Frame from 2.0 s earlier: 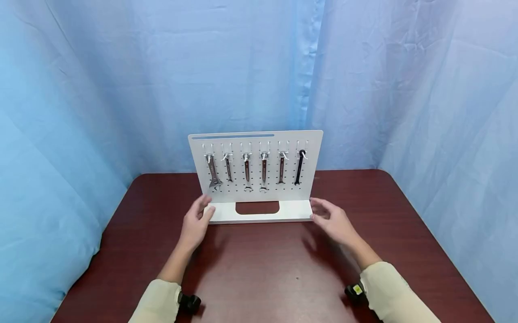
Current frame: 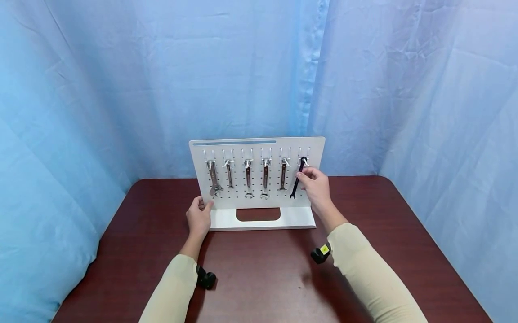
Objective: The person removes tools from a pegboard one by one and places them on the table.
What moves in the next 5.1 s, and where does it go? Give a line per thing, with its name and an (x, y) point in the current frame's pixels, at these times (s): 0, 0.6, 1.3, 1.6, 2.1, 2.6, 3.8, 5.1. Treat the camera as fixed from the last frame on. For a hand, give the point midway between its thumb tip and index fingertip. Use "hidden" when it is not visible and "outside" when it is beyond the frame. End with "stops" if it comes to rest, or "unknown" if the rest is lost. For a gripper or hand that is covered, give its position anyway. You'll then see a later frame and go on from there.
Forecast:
purple wrench: (298, 178) (305, 184) (309, 190) (311, 191) (320, 190) (334, 192) (327, 213) (327, 213)
right hand: (302, 173) (307, 177) (311, 182) (312, 182) (320, 182) (334, 184) (327, 207) (327, 204)

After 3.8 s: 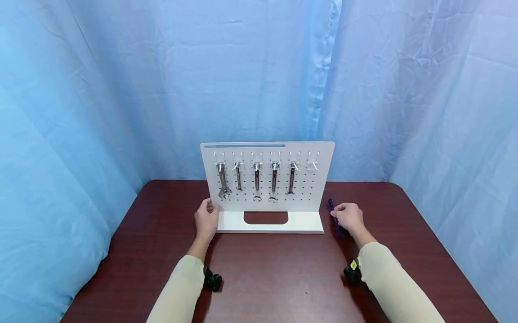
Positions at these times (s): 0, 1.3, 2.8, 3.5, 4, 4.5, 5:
small silver wrench: (292, 179) (292, 179) (288, 182) (293, 191) (299, 195) (305, 196) (322, 202)
right hand: (335, 211) (336, 209) (294, 178) (297, 183) (301, 186) (305, 186) (320, 189)

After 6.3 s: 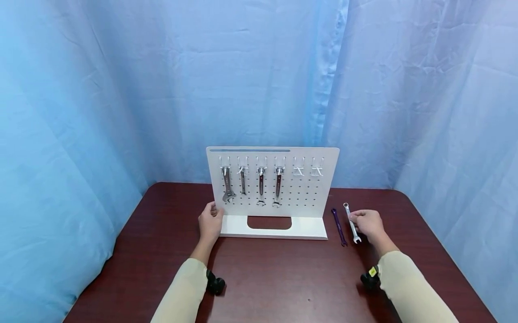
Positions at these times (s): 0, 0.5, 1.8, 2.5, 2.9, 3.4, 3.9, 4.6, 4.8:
right hand: (352, 216) (351, 219) (351, 221) (353, 221) (353, 222) (340, 203) (294, 187) (279, 185) (279, 185)

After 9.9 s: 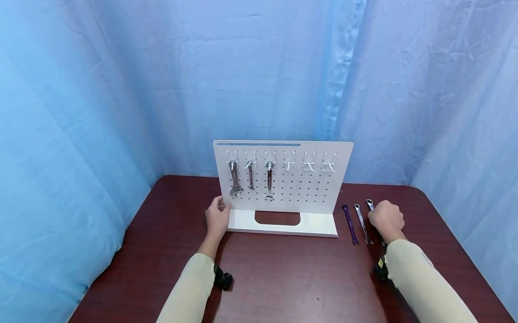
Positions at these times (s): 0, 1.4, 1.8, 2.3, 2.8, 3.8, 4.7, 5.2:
large silver wrench: (270, 181) (270, 181) (266, 181) (266, 187) (269, 191) (268, 198) stops
right hand: (377, 215) (286, 187) (274, 178) (272, 181) (271, 185) (270, 191) stops

